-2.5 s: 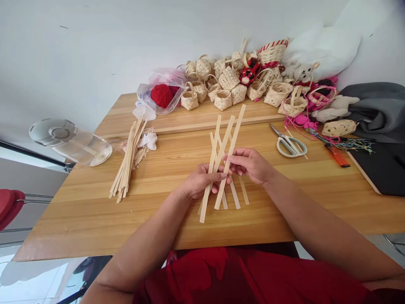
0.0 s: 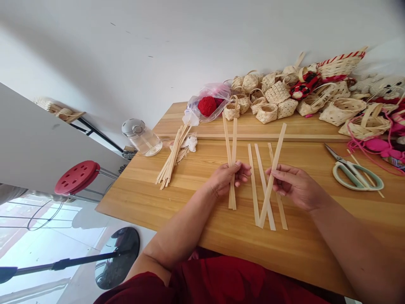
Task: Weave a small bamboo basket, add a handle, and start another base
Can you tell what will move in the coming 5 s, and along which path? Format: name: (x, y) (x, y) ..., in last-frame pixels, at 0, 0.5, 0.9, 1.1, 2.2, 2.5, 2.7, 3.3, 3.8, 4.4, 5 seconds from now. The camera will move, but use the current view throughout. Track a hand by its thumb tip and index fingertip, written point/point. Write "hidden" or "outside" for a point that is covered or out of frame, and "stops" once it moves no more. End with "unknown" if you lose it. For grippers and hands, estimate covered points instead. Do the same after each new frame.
flat bamboo strip: (273, 175) (305, 180) (340, 183) (357, 194) (309, 191) (308, 185) (302, 181) (283, 178) (286, 174) (273, 190) (278, 194)
flat bamboo strip: (234, 163) (194, 152) (257, 177) (259, 184) (259, 177) (252, 177) (241, 167) (253, 166) (253, 165) (253, 168) (239, 160)
flat bamboo strip: (230, 162) (191, 150) (252, 164) (253, 185) (260, 174) (247, 175) (237, 167) (238, 165) (240, 166) (241, 166) (228, 157)
left hand: (245, 160)/(248, 170) (205, 145)/(208, 146) (288, 186)/(267, 176) (283, 189)/(268, 183) (287, 190)/(266, 184) (264, 169)/(264, 177) (247, 159)/(254, 167) (257, 167)/(258, 169) (261, 170)/(258, 171) (261, 170)/(257, 172) (246, 159)/(241, 161)
right hand: (269, 171)/(266, 174) (274, 170)/(268, 173) (278, 174)/(273, 178) (281, 177)/(274, 181) (270, 172)/(273, 176) (274, 168)/(279, 175) (273, 169)/(279, 174) (269, 173)/(268, 171) (273, 168)/(274, 168) (266, 184)/(263, 186) (290, 161)/(285, 163)

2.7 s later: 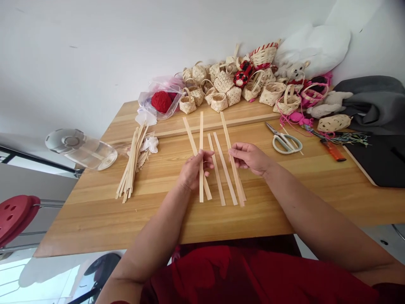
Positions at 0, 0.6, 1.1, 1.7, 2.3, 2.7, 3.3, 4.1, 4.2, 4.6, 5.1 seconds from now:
flat bamboo strip: (232, 157) (223, 158) (226, 154) (222, 171) (225, 174) (225, 174) (225, 174) (218, 174) (218, 174) (222, 171) (222, 171)
flat bamboo strip: (201, 156) (207, 153) (208, 153) (210, 155) (197, 151) (188, 151) (195, 153) (186, 153) (188, 155) (191, 157) (192, 156)
flat bamboo strip: (197, 158) (195, 156) (197, 156) (199, 156) (186, 150) (176, 150) (182, 150) (174, 151) (177, 153) (182, 156) (183, 156)
left hand: (205, 148)/(212, 154) (210, 154)/(214, 155) (214, 156)/(215, 157) (215, 155)/(215, 158) (203, 148)/(201, 151) (192, 146)/(191, 149) (201, 151)/(198, 155) (191, 150)/(189, 153) (193, 151)/(191, 154) (198, 153)/(195, 156) (200, 153)/(196, 156)
right hand: (226, 152)/(233, 156) (225, 156)/(225, 155) (228, 151)/(230, 151) (226, 166)/(224, 169) (239, 141)/(237, 144) (242, 163)/(242, 162) (235, 181)/(231, 160) (242, 169)/(243, 167) stops

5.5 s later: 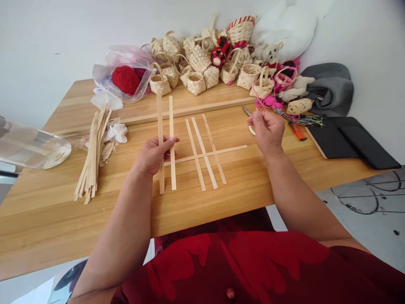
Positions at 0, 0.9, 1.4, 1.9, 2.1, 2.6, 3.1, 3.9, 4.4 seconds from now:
flat bamboo strip: (172, 142) (141, 132) (156, 134) (194, 151) (196, 152) (209, 147) (211, 151) stops
flat bamboo strip: (161, 141) (138, 142) (147, 143) (175, 151) (178, 152) (181, 155) (178, 152) (165, 144) (166, 146)
left hand: (179, 138)/(177, 142) (143, 122)/(146, 122) (159, 128)/(162, 126) (198, 153)/(195, 145) (202, 155)/(195, 149) (205, 154)/(200, 153) (200, 151)/(195, 155) (182, 137)/(181, 135) (179, 139)/(178, 136)
right hand: (253, 112)/(247, 121) (250, 113)/(243, 124) (250, 112)/(244, 124) (227, 128)/(228, 132) (203, 144)/(208, 148) (207, 143)/(212, 144) (208, 146)/(214, 148) (211, 143)/(215, 145) (211, 144)/(216, 147)

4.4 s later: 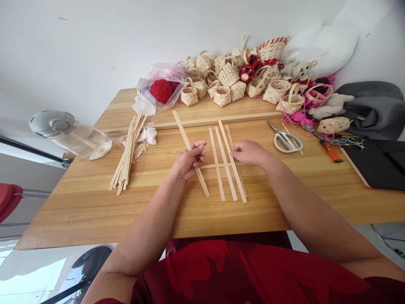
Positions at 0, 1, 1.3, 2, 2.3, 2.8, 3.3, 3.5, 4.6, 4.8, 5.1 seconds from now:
flat bamboo strip: (191, 153) (132, 139) (157, 143) (210, 152) (223, 160) (221, 162) (223, 167) stops
left hand: (204, 148)/(204, 144) (151, 148)/(151, 145) (140, 148)/(140, 145) (205, 154)/(208, 153) (217, 158)/(224, 157) (216, 161)/(224, 159) (229, 169)/(230, 163) (228, 169)/(230, 163) (224, 168)/(230, 163) stops
right hand: (232, 155)/(238, 159) (236, 149)/(237, 150) (236, 148)/(237, 151) (234, 156)/(234, 152) (232, 164)/(231, 155) (231, 164)/(229, 156) (229, 167)/(229, 156) (228, 166)/(229, 156) (235, 167)/(232, 153) stops

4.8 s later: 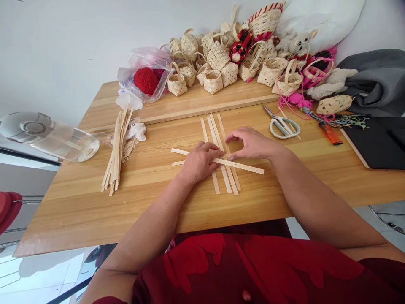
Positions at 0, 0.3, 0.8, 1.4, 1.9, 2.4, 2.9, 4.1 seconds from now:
flat bamboo strip: (218, 160) (217, 161) (217, 161) (218, 161) (217, 161) (218, 161) (209, 148) (204, 143)
left hand: (218, 160)/(224, 154) (218, 160)/(225, 155) (218, 160)/(224, 154) (218, 160)/(225, 154) (219, 160)/(225, 154) (219, 161)/(224, 154) (217, 150)/(215, 137) (205, 136)/(203, 144)
right hand: (229, 159)/(226, 144) (229, 159)/(226, 143) (228, 159)/(225, 143) (228, 159)/(225, 143) (224, 158)/(225, 143) (225, 158)/(225, 143) (228, 134)/(229, 141) (216, 155)/(222, 158)

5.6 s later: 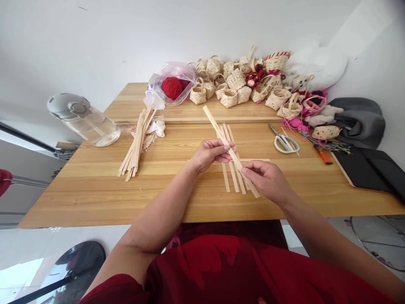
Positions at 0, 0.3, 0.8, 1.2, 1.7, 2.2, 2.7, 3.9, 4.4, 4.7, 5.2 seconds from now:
flat bamboo strip: (230, 150) (231, 150) (231, 151) (232, 152) (222, 140) (220, 151) (222, 144) (235, 155) (232, 156) stops
left hand: (233, 146)/(232, 146) (237, 151)/(232, 148) (235, 148)/(231, 149) (239, 156)/(232, 151) (236, 153)/(229, 149) (243, 159)/(232, 152) (241, 153)/(236, 151) (226, 163)/(227, 150) (225, 163)/(226, 147) (226, 163)/(228, 151) (224, 160)/(227, 156)
right hand: (240, 169)/(241, 175) (235, 171)/(240, 176) (236, 169)/(238, 174) (235, 171)/(237, 175) (241, 168)/(243, 172) (265, 157)/(257, 158) (255, 160)/(252, 158) (238, 169)/(237, 165) (236, 171)/(234, 166) (233, 172)/(232, 164) (232, 177)/(230, 167)

